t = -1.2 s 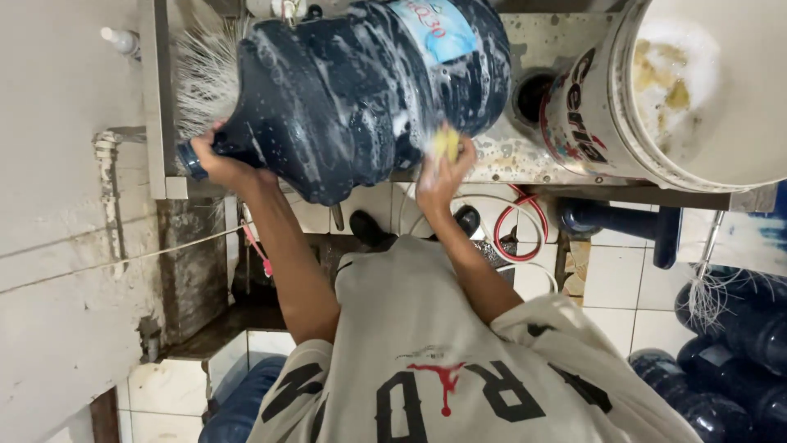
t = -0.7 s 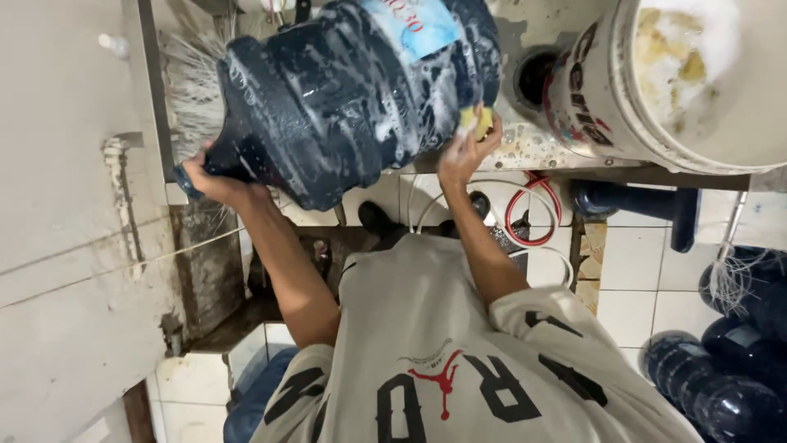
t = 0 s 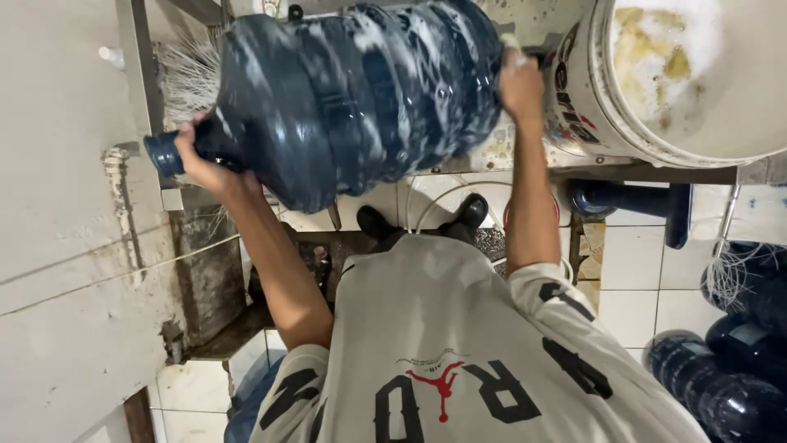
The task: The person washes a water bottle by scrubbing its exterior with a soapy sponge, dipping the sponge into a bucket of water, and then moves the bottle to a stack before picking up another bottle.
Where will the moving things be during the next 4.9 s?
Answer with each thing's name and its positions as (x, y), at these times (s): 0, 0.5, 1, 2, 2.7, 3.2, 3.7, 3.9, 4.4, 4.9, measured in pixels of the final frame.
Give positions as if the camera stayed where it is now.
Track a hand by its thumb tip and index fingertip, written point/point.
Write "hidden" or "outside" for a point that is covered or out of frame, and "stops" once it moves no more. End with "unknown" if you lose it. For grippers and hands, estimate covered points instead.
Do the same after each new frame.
soapy blue water jug: (344, 101) (360, 101) (366, 91) (350, 92) (345, 92) (340, 104) (363, 132) (356, 138) (350, 125) (360, 73)
yellow sponge: (510, 47) (492, 107) (425, 94) (363, 174) (435, 57) (465, 66) (492, 56) (497, 52) (508, 44) (520, 35)
left hand: (184, 129)/(193, 122) (193, 114)/(194, 108) (200, 100)/(201, 98) (193, 133)/(201, 133) (196, 150)/(212, 144) (197, 176)/(214, 164) (200, 166)/(219, 162) (207, 165)/(228, 158) (198, 155)/(224, 147) (218, 36)/(204, 23)
right hand: (509, 53)/(505, 51) (487, 126)/(491, 88) (420, 109)/(413, 81) (351, 182)/(366, 162) (427, 84)/(434, 52) (456, 101)/(468, 69) (500, 73)/(486, 60) (475, 112)/(463, 109) (486, 106)/(473, 103) (523, 53)/(522, 42)

